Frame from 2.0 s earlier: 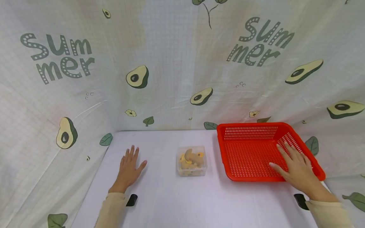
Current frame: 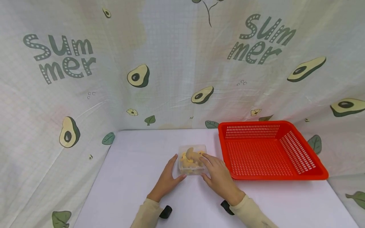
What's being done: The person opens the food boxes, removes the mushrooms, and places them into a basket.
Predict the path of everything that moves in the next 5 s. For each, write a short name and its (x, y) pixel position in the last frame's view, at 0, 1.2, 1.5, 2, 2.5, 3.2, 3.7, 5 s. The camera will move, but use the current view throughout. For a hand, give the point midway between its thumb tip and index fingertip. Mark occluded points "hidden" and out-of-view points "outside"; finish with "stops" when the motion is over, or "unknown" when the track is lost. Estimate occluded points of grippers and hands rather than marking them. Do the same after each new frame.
right hand: (202, 169) (195, 168) (194, 168) (193, 169) (192, 171) (192, 170) (192, 165) (205, 140)

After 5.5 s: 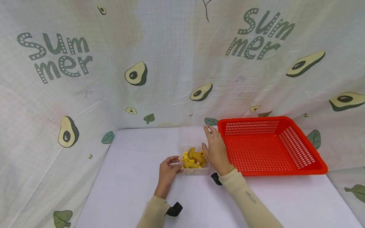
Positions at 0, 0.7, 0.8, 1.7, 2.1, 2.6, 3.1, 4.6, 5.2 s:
large tan mushroom: (192, 165) (192, 165) (192, 165) (192, 165) (192, 165) (188, 164) (189, 164) (212, 152) (235, 148)
right hand: (205, 136) (203, 136) (203, 136) (191, 158) (188, 162) (186, 163) (186, 164) (214, 152) (242, 144)

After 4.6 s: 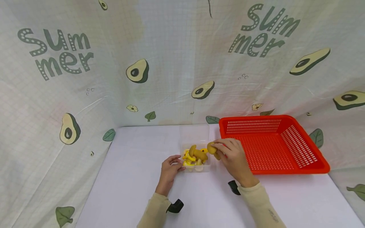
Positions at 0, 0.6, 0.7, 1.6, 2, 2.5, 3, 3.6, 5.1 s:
large tan mushroom: (214, 151) (237, 146) (241, 145) (242, 165) stops
small yellow mushroom: (188, 156) (188, 156) (188, 156) (188, 156) (188, 156) (188, 156) (187, 157) (186, 154) (236, 142)
right hand: (215, 150) (244, 143) (247, 141) (207, 153) (194, 155) (187, 159) (187, 160) (188, 158) (240, 147)

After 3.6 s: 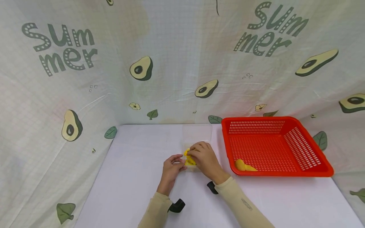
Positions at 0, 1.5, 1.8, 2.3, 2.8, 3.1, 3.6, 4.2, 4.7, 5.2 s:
small yellow mushroom: (188, 154) (240, 142) (253, 140) (244, 145) stops
right hand: (190, 158) (244, 148) (257, 144) (252, 146) (213, 157) (199, 157) (190, 155) (190, 161) (194, 157) (198, 151)

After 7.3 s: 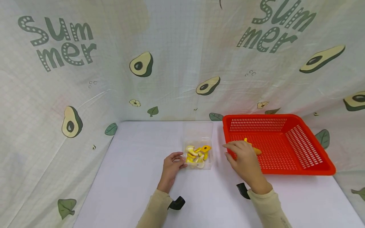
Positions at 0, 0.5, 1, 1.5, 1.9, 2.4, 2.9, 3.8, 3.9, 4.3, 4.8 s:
small yellow and cream mushroom: (192, 151) (192, 151) (192, 151) (192, 151) (192, 151) (190, 151) (192, 151) (196, 146) (197, 146) (206, 143) (224, 143)
right hand: (227, 152) (197, 153) (191, 154) (191, 154) (190, 153) (190, 153) (192, 154) (196, 146) (197, 146) (208, 146) (227, 147)

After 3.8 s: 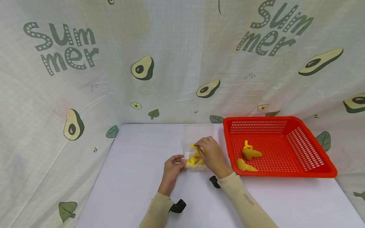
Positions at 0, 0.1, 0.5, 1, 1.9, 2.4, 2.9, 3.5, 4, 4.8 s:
small yellow and cream mushroom: (196, 148) (197, 148) (207, 145) (224, 145) (254, 162) (261, 163) stops
right hand: (196, 149) (198, 148) (208, 148) (227, 149) (256, 150) (218, 157) (204, 160) stops

